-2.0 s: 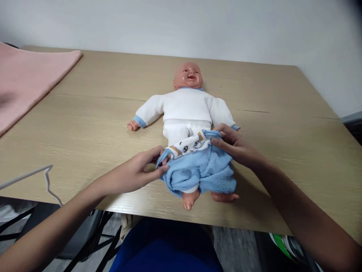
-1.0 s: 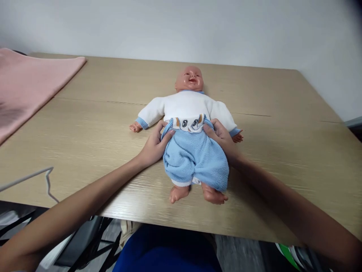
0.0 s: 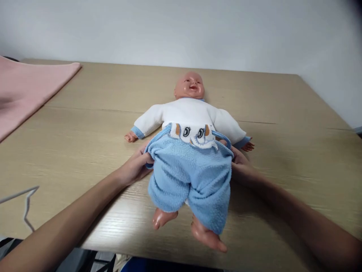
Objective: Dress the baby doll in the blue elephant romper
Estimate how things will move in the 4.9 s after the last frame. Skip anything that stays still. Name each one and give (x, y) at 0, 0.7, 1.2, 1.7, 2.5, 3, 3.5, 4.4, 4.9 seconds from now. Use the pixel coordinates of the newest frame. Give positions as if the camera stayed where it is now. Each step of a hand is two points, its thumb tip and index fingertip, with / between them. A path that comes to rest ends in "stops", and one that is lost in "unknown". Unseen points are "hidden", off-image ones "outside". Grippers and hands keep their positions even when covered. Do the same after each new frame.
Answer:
blue elephant romper: (191, 170) (192, 169) (187, 165) (186, 167) (192, 164) (192, 164) (197, 163) (200, 169) (196, 171)
left hand: (160, 161)/(165, 145) (164, 148)/(161, 147) (171, 127)/(168, 129) (157, 147)/(167, 136) (170, 143)/(170, 141) (168, 145)/(165, 143) (166, 138)/(170, 140) (174, 153)/(175, 136) (165, 146)/(173, 142)
right hand: (218, 158)/(211, 150) (223, 145)/(217, 152) (213, 147)/(209, 142) (220, 173)/(207, 154) (225, 152)/(214, 150) (216, 175)/(217, 160) (230, 145)/(230, 160) (212, 153)/(218, 148) (212, 149)/(218, 146)

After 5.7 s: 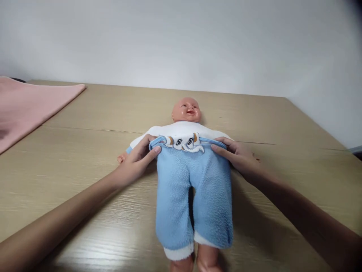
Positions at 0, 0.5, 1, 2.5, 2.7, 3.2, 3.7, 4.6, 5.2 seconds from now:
blue elephant romper: (192, 183) (192, 182) (185, 174) (174, 172) (180, 174) (180, 175) (182, 176) (186, 180) (192, 182)
left hand: (162, 146)/(159, 151) (157, 142)/(159, 150) (149, 144)/(149, 147) (141, 140)/(140, 140) (146, 133)/(147, 134) (149, 131)/(148, 132) (152, 128)/(145, 140) (154, 150)/(144, 139) (135, 153)/(128, 156)
right hand: (210, 144)/(208, 144) (192, 130)/(191, 125) (148, 138)/(138, 138) (157, 139)/(151, 143) (159, 140)/(150, 139) (159, 138)/(165, 135) (161, 140)/(152, 138) (145, 137)/(150, 136) (177, 124)/(174, 123)

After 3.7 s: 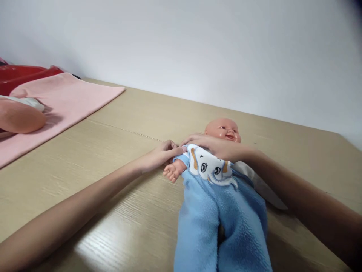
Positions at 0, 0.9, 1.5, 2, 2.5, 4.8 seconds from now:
baby doll in white top: (218, 184) (218, 181) (218, 181) (220, 180) (216, 179) (210, 180)
blue elephant romper: (219, 212) (221, 215) (220, 215) (221, 216) (218, 216) (213, 218)
left hand: (190, 147)/(177, 155) (188, 170)/(177, 155) (164, 166)/(156, 166) (166, 165)/(155, 169) (169, 163)/(169, 147) (191, 146)/(192, 146)
right hand: (195, 159)/(184, 154) (177, 151)/(181, 151) (211, 145)/(206, 141) (203, 152)/(212, 158) (251, 191)/(250, 191) (255, 184)/(260, 183)

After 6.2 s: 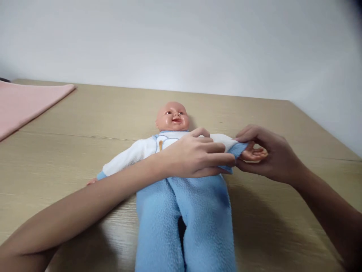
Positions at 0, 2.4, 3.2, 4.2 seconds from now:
baby doll in white top: (178, 172) (174, 169) (173, 168) (177, 165)
left hand: (230, 172)/(229, 164) (194, 131)/(199, 131) (206, 142)/(203, 136) (147, 159)/(146, 162)
right hand: (229, 161)/(240, 146) (199, 137)/(199, 140) (224, 165)/(213, 152) (206, 169)/(212, 173)

